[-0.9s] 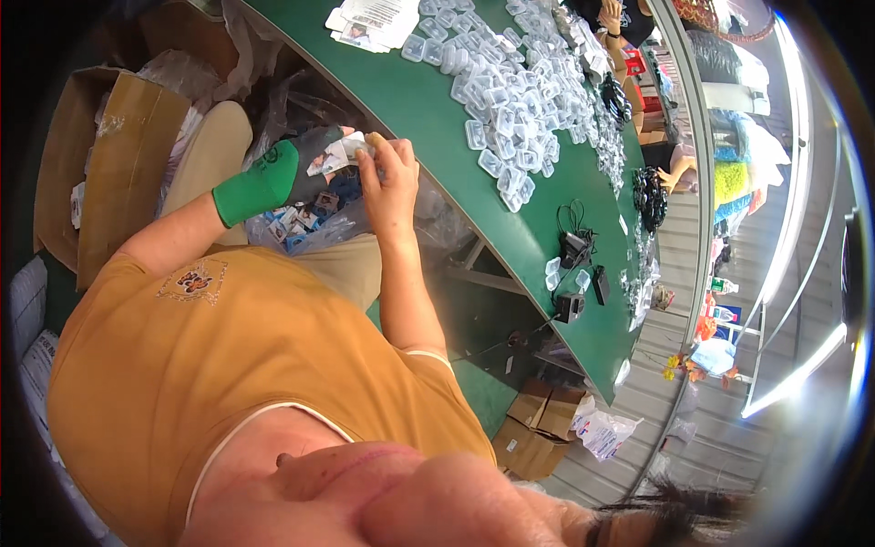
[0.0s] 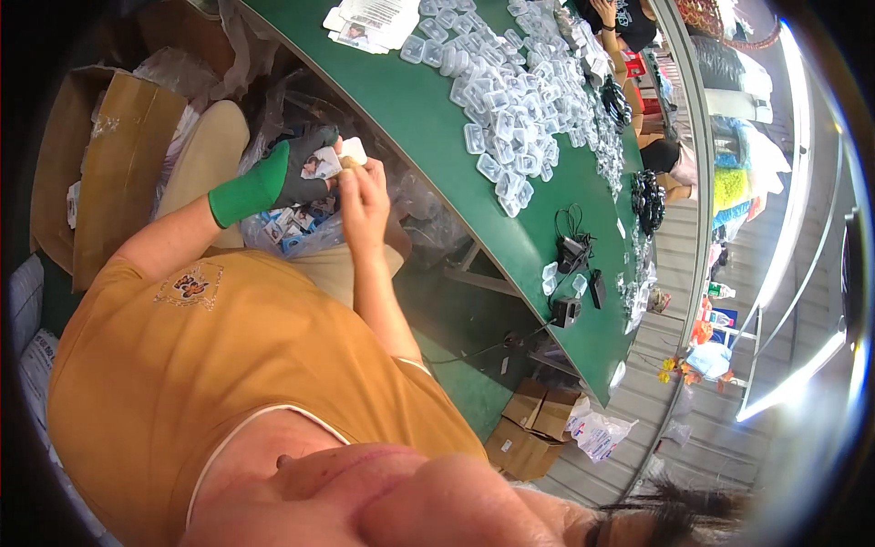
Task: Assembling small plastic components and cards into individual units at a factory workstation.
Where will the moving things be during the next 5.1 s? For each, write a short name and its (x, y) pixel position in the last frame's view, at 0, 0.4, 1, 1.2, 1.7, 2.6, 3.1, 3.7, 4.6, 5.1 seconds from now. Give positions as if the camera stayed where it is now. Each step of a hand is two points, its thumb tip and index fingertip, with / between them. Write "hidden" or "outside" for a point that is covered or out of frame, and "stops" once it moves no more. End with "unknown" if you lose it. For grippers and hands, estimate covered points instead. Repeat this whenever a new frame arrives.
small printed cardboard box: (330, 161) (325, 164) (315, 158) (314, 156) (319, 179) (365, 126) (349, 142) (331, 151) (336, 156) (343, 153)
left hand: (326, 182)/(338, 143) (320, 181)/(349, 124) (319, 169)/(336, 101) (312, 175)/(338, 105) (322, 189)/(358, 120) (335, 159)/(361, 96) (333, 172)/(356, 126) (326, 164)/(350, 121) (321, 160)/(364, 102) (341, 161)/(374, 97)
right hand: (348, 172)/(346, 159) (353, 156)/(344, 151) (333, 171)/(334, 154) (344, 163)/(343, 149) (338, 157)/(333, 155) (364, 146)/(399, 113) (339, 147)/(361, 123) (357, 137)/(351, 134) (352, 150)/(357, 139) (354, 138)/(361, 132)

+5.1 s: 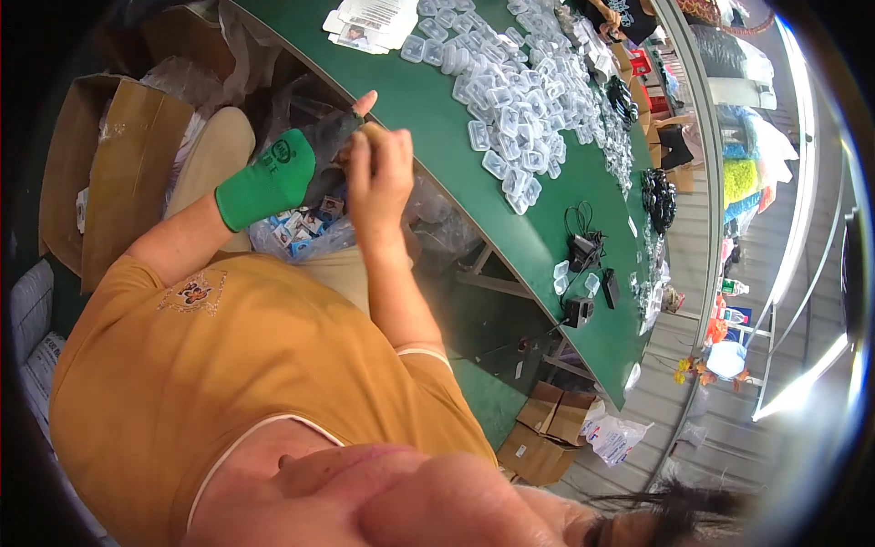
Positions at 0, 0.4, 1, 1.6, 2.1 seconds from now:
small printed cardboard box: (344, 153) (345, 164) (348, 171) (341, 172) (339, 181)
left hand: (344, 162)/(373, 97) (334, 169)/(376, 111) (342, 176)/(379, 114) (343, 181)/(370, 114) (334, 186)/(370, 125)
right hand: (355, 138)/(362, 131) (361, 148)/(366, 148) (363, 155)/(369, 154) (354, 161)/(358, 156) (356, 164)/(360, 165)

